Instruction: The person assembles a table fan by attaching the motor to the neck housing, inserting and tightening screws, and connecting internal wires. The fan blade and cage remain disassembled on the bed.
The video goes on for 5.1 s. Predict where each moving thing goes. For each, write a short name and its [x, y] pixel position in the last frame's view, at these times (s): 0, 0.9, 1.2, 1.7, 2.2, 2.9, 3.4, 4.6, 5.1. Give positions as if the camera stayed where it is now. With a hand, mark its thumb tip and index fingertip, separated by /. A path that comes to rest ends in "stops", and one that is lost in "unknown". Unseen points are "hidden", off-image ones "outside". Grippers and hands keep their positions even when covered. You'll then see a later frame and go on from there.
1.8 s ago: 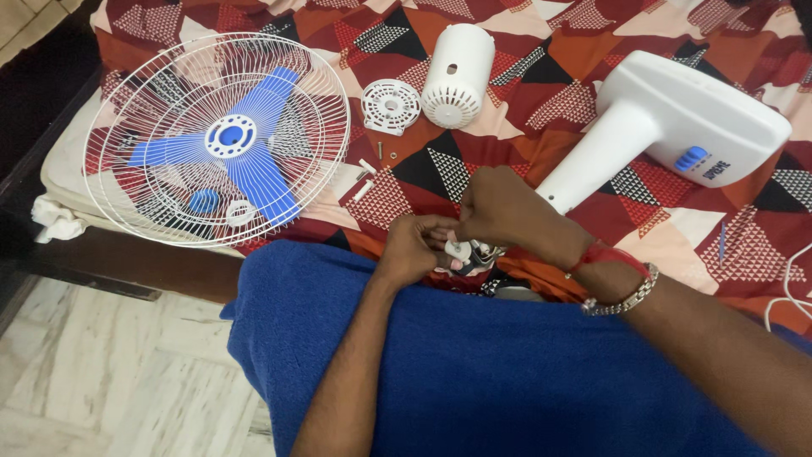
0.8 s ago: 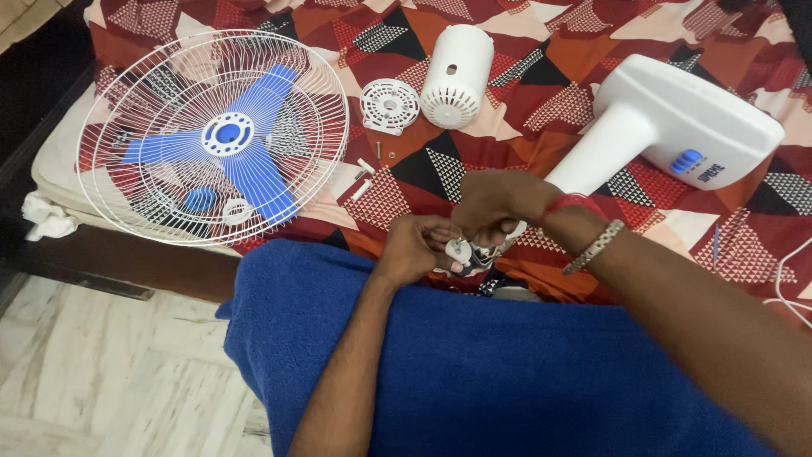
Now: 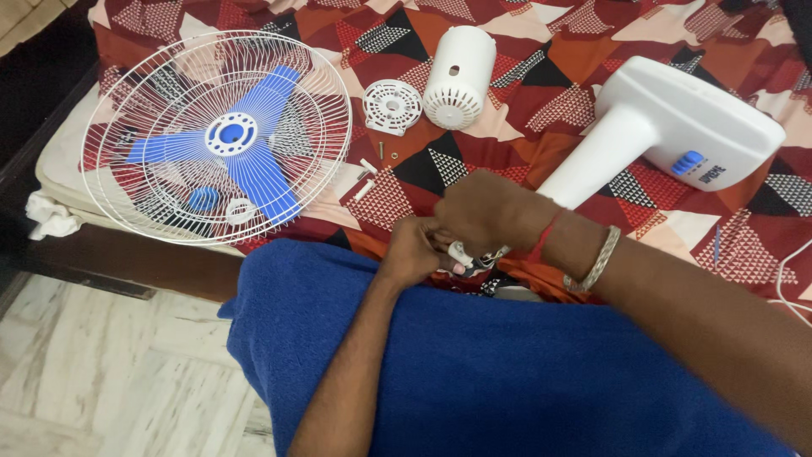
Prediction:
left hand: [463, 268]/[464, 237] [465, 270]/[467, 234] [463, 265]/[464, 230] [459, 263]/[461, 232] [459, 264]/[458, 234] [460, 265]/[460, 234] [460, 266]/[459, 230] [458, 262]/[458, 228] [454, 246]/[459, 227]
right hand: [469, 244]/[473, 229] [469, 231]/[490, 244] [443, 232]/[485, 223] [462, 250]/[481, 237] [466, 250]/[473, 235] [467, 236]/[484, 232] [441, 233]/[472, 235] [453, 262]/[459, 234] [448, 240]/[461, 222]

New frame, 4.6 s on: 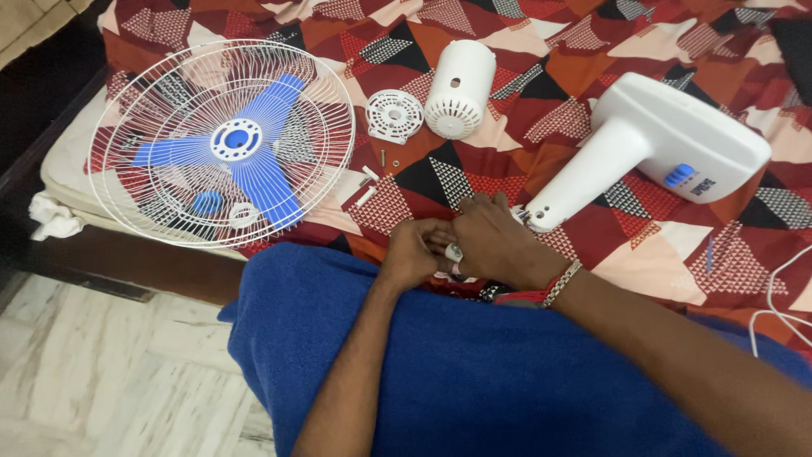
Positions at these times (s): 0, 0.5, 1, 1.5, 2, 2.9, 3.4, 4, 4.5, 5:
small screwdriver: hidden hidden [473, 238] [469, 239] [477, 245] [492, 256] [483, 252] hidden hidden [471, 237]
left hand: [459, 268]/[459, 234] [455, 252]/[460, 233] [456, 248]/[458, 231] [458, 259]/[462, 233] stops
right hand: [454, 267]/[460, 239] [450, 245]/[463, 228] [471, 222]/[478, 215] [474, 230]/[477, 220] [479, 243]/[465, 230] [476, 233]/[479, 222] [479, 245]/[462, 234] [469, 242]/[474, 221] stops

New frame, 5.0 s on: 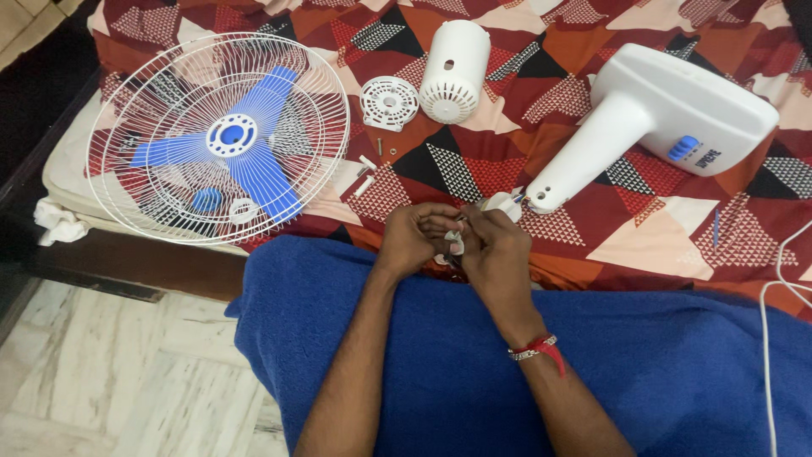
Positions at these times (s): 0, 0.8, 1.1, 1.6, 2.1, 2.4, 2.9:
small screwdriver: [464, 222] [469, 223] [470, 226] [471, 230] [473, 234] [474, 237] [484, 233]
left hand: [458, 245]/[457, 212] [456, 245]/[460, 217] [453, 247]/[462, 217] [456, 232]/[456, 192] [452, 228]/[461, 201] [451, 233]/[462, 194] [461, 248]/[462, 201]
right hand: [466, 223]/[465, 203] [463, 226]/[472, 198] [474, 231]/[462, 204] [468, 233]/[457, 197] [455, 223]/[474, 208] [463, 218]/[474, 220] [468, 215]/[477, 217]

